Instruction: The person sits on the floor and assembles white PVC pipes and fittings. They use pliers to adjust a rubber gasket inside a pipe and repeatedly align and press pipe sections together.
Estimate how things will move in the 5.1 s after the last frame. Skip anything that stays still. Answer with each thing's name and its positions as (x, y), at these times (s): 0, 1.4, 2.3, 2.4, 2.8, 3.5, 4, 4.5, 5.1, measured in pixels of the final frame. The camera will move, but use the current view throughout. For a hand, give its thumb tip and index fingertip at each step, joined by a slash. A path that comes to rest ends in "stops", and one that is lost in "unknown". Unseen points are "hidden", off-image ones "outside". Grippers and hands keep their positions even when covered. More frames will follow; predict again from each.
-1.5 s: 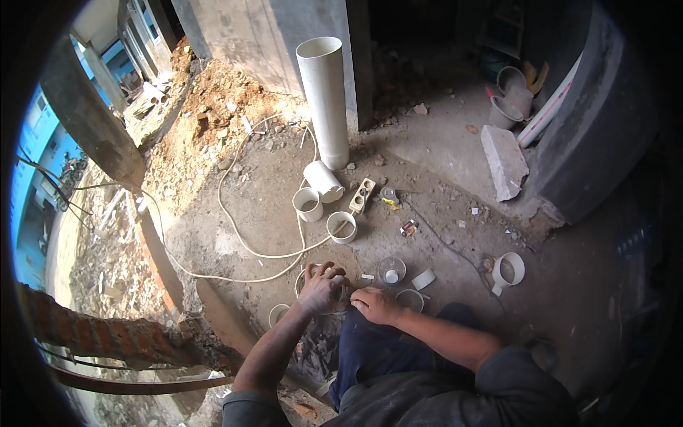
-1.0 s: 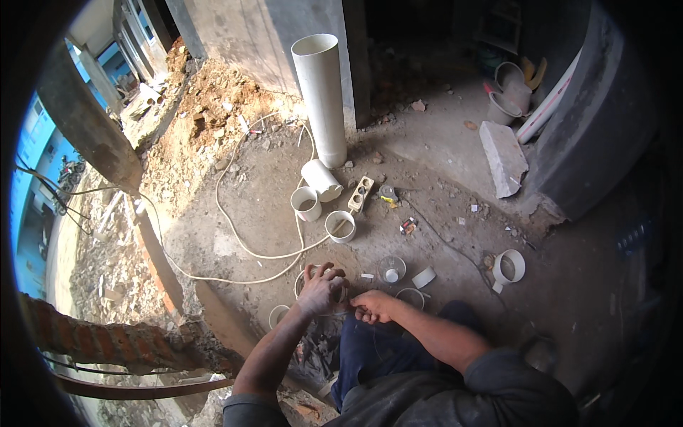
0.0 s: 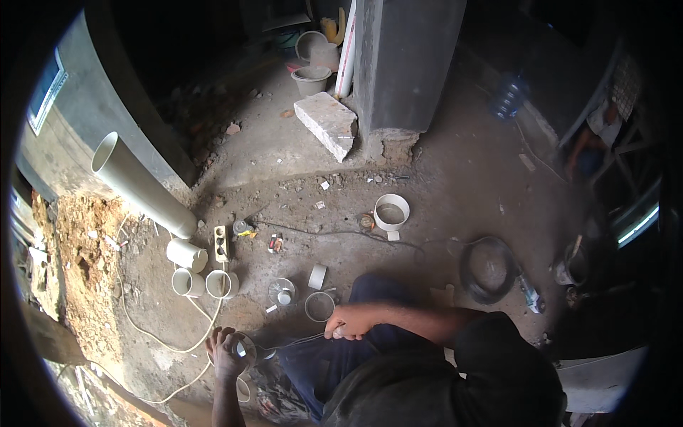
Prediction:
red-handled pliers: hidden hidden hidden hidden (387, 307) (408, 274) (388, 278) (275, 337) (268, 332)
left hand: (248, 351)/(241, 339) (231, 349)/(219, 337) (235, 339)/(223, 330) (236, 339)/(224, 330) (232, 342)/(221, 333) (252, 355)/(240, 343) (247, 348)/(242, 337) (255, 349)/(246, 337) (261, 348)/(249, 333)
right hand: (337, 334)/(331, 336) (426, 328)/(431, 327) (433, 299)/(434, 297) (440, 284)/(437, 284) (390, 282)/(390, 279) (402, 262)/(405, 258) (383, 257)/(373, 250) (306, 327)/(279, 321) (292, 327)/(279, 319)

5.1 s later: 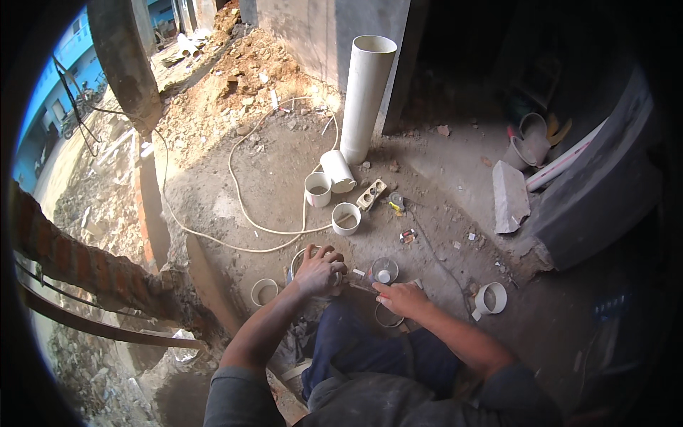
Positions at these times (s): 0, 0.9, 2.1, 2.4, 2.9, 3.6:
red-handled pliers: (368, 287) (370, 301) (372, 298) (369, 305) (371, 309) (377, 297)
left hand: (339, 289)/(344, 272) (337, 289)/(343, 271) (304, 272)/(299, 263) (300, 272)/(295, 269) (299, 275)/(294, 278) (302, 275)/(302, 278)
right hand: (380, 301)/(376, 286) (376, 313)/(381, 299) (381, 312)/(381, 296) (382, 310)/(373, 316) (377, 326)/(378, 321) (388, 314)/(390, 294)

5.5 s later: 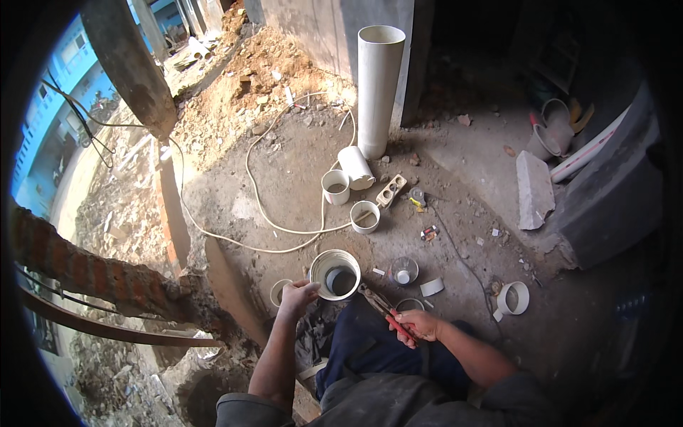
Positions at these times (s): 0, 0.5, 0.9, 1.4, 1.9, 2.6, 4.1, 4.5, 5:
red-handled pliers: (386, 313) (394, 303) (389, 308) (390, 299) (386, 306) (388, 310) (487, 283) (476, 318) (474, 312)
right hand: (396, 318)/(393, 329) (408, 314)/(409, 300) (404, 315)/(399, 325) (410, 318)/(415, 298) (407, 319)/(398, 325) (395, 335)/(396, 325) (487, 296)/(496, 290) (472, 328)/(480, 327) (440, 302)/(446, 299)

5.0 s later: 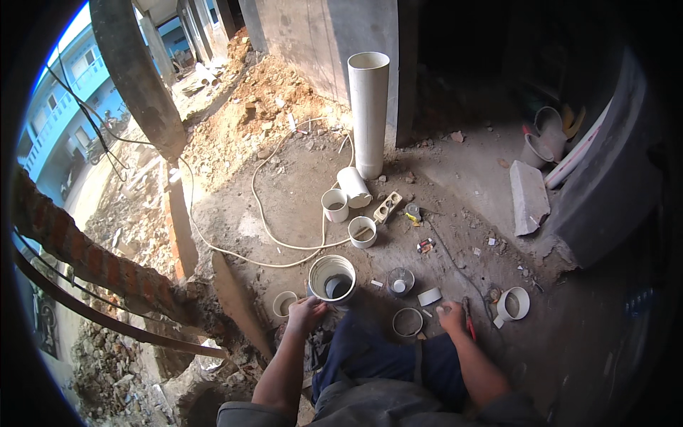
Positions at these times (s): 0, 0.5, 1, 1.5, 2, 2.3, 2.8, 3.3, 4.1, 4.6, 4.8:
white and grey PVC pipe assembly: (333, 280) (334, 281) (335, 282) (335, 283) (334, 296) (334, 298) (332, 294) (331, 289) stops
left hand: (317, 296)/(319, 297) (318, 298)/(322, 299) (322, 299)/(323, 300) (306, 273)/(310, 273) (311, 284)/(314, 286) (308, 298)/(312, 299) (310, 288)/(312, 290) (307, 282)/(310, 283) (304, 274)/(307, 276) (311, 306)/(310, 297) (314, 305)/(313, 298)
right hand: (437, 310)/(443, 306) (357, 286)/(359, 286) (357, 287)/(360, 288) (358, 267)/(355, 266) (353, 283)/(351, 284) (351, 288)/(349, 286) (348, 280)/(348, 282) (350, 278)/(350, 280) (353, 274)/(352, 276) (352, 289)/(352, 285) (352, 288)/(355, 287)

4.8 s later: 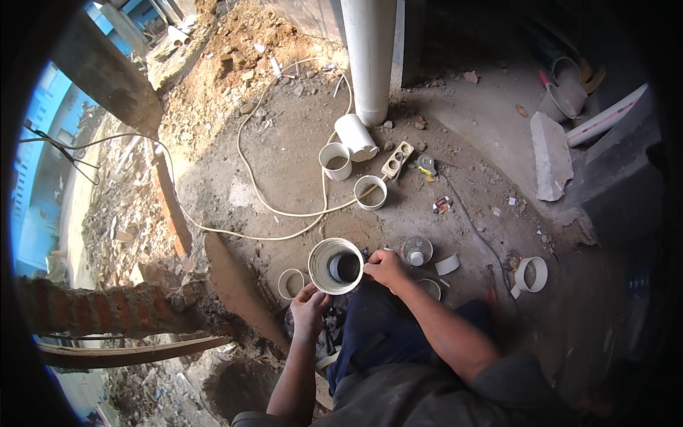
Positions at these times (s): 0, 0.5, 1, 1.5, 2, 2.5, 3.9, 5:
white and grey PVC pipe assembly: (336, 267) (343, 262) (343, 256) (346, 259) (347, 258) (349, 260) (347, 292) (343, 280)
left hand: (323, 292)/(322, 283) (336, 290)/(336, 284) (341, 280)/(341, 279) (329, 283)/(329, 277) (325, 278)/(327, 275) (320, 269)/(324, 269) (319, 293)/(322, 293) (314, 285)/(317, 281)
right hand: (364, 268)/(367, 266) (369, 272)/(370, 262) (368, 269)/(369, 257) (375, 265)/(373, 251) (379, 256)/(375, 250) (376, 245)/(372, 242) (364, 271)/(364, 270) (368, 262)/(362, 259)

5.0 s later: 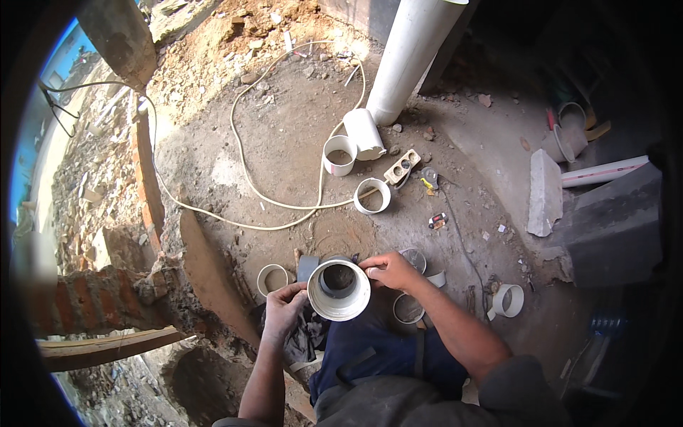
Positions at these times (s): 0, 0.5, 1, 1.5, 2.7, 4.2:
white and grey PVC pipe assembly: (338, 288) (335, 274) (333, 271) (327, 267) (327, 259) (338, 262)
left hand: (306, 291)/(309, 287) (305, 281)/(308, 279) (315, 294)/(315, 289) (323, 298)/(309, 284) (336, 291)/(316, 282) (314, 283)/(315, 279)
right hand: (367, 273)/(359, 268) (368, 262)/(363, 262) (365, 271)/(359, 266) (356, 278)/(352, 263) (350, 281)/(355, 258) (367, 273)/(365, 254)

